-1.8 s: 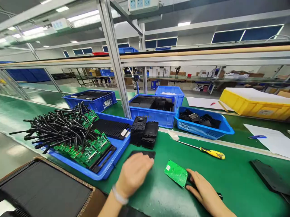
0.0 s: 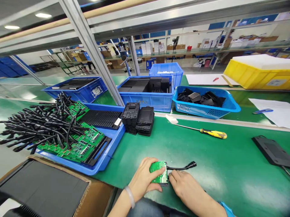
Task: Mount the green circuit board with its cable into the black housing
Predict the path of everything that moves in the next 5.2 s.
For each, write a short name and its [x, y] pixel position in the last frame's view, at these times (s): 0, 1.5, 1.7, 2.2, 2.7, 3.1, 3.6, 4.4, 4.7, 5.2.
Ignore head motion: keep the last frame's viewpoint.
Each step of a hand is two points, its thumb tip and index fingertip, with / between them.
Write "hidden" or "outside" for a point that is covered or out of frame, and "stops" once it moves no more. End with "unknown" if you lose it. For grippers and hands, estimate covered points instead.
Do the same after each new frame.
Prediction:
green circuit board with cable: [159, 172] [164, 167] [164, 167] [163, 169] [162, 171] [160, 171] [159, 172] [160, 171] stops
black housing base: [159, 178] [160, 169] [160, 169] [159, 171] [160, 173] [159, 172] stops
left hand: [163, 192]/[165, 168] [165, 179]/[166, 169] [165, 185]/[167, 169] [164, 181]/[166, 171] [165, 185]/[166, 172] [164, 195]/[166, 174] [164, 193]/[163, 175] [166, 191]/[165, 172] [166, 189]/[165, 171] [165, 185]/[165, 170]
right hand: [177, 181]/[171, 181] [174, 172]/[169, 172] [174, 171]/[171, 173] [173, 170]/[171, 173] [173, 171]/[172, 174] [171, 172]/[171, 173] [170, 174]/[170, 176] [172, 173]/[173, 178] [175, 178]/[171, 179] [173, 171]/[170, 174]

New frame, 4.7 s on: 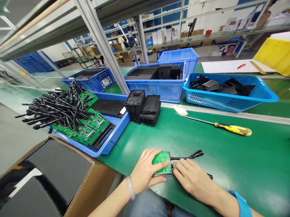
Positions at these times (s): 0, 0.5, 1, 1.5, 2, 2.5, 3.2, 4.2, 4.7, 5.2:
green circuit board with cable: [162, 163] [161, 161] [173, 158] [170, 158] [169, 161] [169, 161] [173, 162] [171, 161] [172, 159] [165, 153]
black housing base: [161, 165] [161, 162] [173, 159] [170, 159] [169, 162] [169, 162] [173, 163] [172, 162] [172, 160] [164, 154]
yellow-handled screwdriver: [216, 125] [216, 125] [216, 125] [216, 125] [216, 125] [216, 125] [216, 125] [205, 142] [190, 135] [166, 164]
left hand: [168, 182]/[168, 163] [168, 178]/[168, 162] [176, 177]/[167, 144] [166, 150]/[163, 138] [164, 148]/[165, 144] [164, 148]/[166, 143] [179, 178]/[186, 169] [179, 174]/[184, 166] [201, 202]/[184, 165] [195, 180]/[195, 169]
right hand: [178, 172]/[174, 172] [178, 164]/[174, 167] [178, 162]/[177, 163] [175, 161]/[177, 166] [175, 167]/[173, 168] [176, 167]/[171, 169] [179, 155]/[179, 154] [184, 143]/[187, 146] [169, 136]/[170, 138] [153, 168]/[157, 172]

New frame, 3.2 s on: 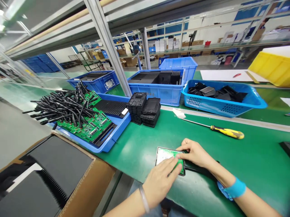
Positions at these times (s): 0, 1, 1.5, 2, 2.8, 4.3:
green circuit board with cable: [170, 161] [169, 160] [169, 159] [163, 154] [170, 161] hidden
black housing base: [170, 162] [169, 161] [169, 160] [162, 155] [170, 163] hidden
black housing cover: [151, 105] [151, 105] [151, 105] [151, 105] [151, 105] [155, 156]
yellow-handled screwdriver: [212, 128] [199, 141] [186, 134] [164, 159] [196, 171] [183, 135]
left hand: [175, 176]/[182, 168] [176, 172]/[180, 165] [196, 200]/[181, 164] [191, 180]/[191, 169] [174, 179]/[177, 146] [147, 148]/[156, 145]
right hand: [176, 154]/[176, 154] [181, 141]/[183, 145] [167, 135]/[168, 137] [151, 163]/[155, 168] [186, 169]/[187, 173] [168, 170]/[162, 160]

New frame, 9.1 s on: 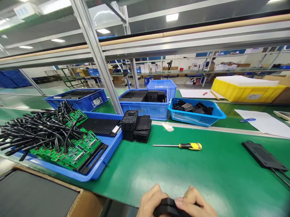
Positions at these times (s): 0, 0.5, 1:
black housing base: [169, 210] [170, 211] [171, 196]
left hand: [169, 212]/[170, 207] outside/[167, 199] [167, 201]/[166, 203]

